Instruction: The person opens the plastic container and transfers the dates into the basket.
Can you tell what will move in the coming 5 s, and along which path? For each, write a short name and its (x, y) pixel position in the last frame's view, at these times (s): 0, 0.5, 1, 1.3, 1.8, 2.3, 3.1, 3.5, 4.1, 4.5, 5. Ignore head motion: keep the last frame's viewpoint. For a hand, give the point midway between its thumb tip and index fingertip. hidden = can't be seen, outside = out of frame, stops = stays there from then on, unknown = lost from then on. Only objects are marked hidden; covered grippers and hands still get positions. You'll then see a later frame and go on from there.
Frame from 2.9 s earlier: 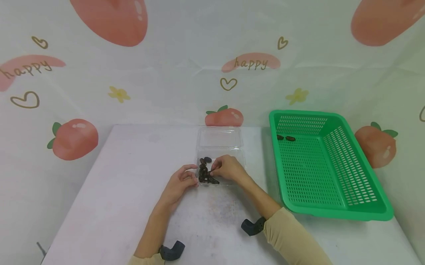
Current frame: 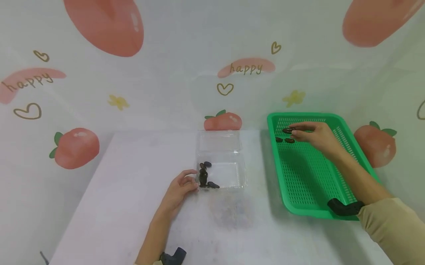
dark brown date: (288, 130) (296, 130) (302, 133) (303, 134) (300, 141) stops
right hand: (293, 130) (300, 130) (306, 133) (307, 135) (304, 140) (308, 139) (305, 130) (296, 131) (278, 139) (264, 151) (240, 166)

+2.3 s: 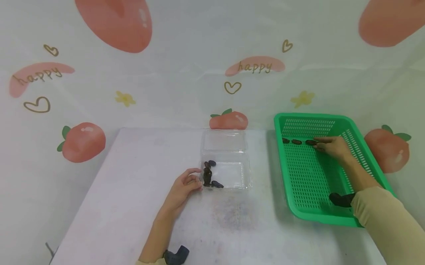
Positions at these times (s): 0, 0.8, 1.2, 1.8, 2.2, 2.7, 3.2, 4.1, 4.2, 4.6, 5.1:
right hand: (316, 141) (313, 132) (305, 133) (286, 140) (271, 152) (246, 167) (229, 176) (216, 177) (216, 178) (215, 184) (212, 188)

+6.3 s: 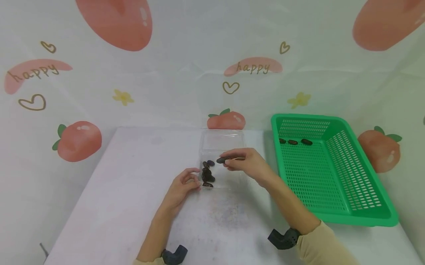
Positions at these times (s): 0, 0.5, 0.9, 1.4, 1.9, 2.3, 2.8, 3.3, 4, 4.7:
dark brown date: (221, 160) (241, 150) (258, 135) (277, 128) (283, 131) (283, 136) (285, 143) (284, 147) stops
right hand: (221, 161) (242, 150) (260, 136) (278, 128) (285, 132) (287, 135) (289, 142) (288, 145) (288, 145) (292, 140)

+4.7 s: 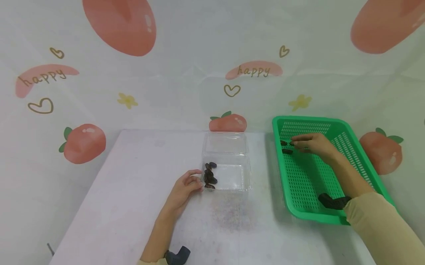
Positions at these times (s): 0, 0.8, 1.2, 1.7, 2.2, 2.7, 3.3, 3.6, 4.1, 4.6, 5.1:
right hand: (293, 141) (276, 142) (261, 152) (243, 161) (230, 169) (219, 174) (215, 174) (215, 178) (213, 184) (213, 183) (213, 178)

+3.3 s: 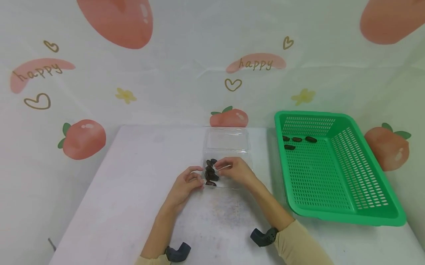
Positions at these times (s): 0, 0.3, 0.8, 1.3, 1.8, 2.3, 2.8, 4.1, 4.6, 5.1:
dark brown date: (214, 177) (214, 177) (213, 179) (212, 178) (212, 174) (215, 168) (232, 152) (287, 135) (296, 138) (299, 143)
right hand: (215, 171) (215, 175) (213, 181) (213, 180) (214, 175) (216, 167) (233, 152) (291, 134) (301, 136) (304, 141)

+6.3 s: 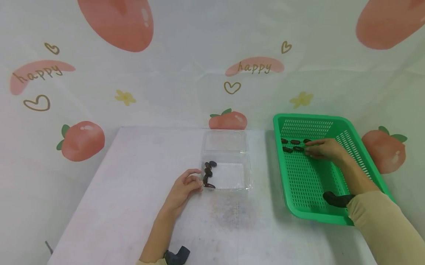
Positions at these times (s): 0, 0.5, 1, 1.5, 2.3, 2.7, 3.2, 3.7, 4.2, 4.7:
dark brown date: (210, 185) (210, 185) (210, 185) (210, 185) (210, 185) (210, 185) (210, 185) (208, 185) (208, 184) (209, 177)
right hand: (307, 146) (303, 138) (286, 138) (259, 149) (219, 171) (212, 177) (210, 183) (208, 186) (208, 185) (209, 178)

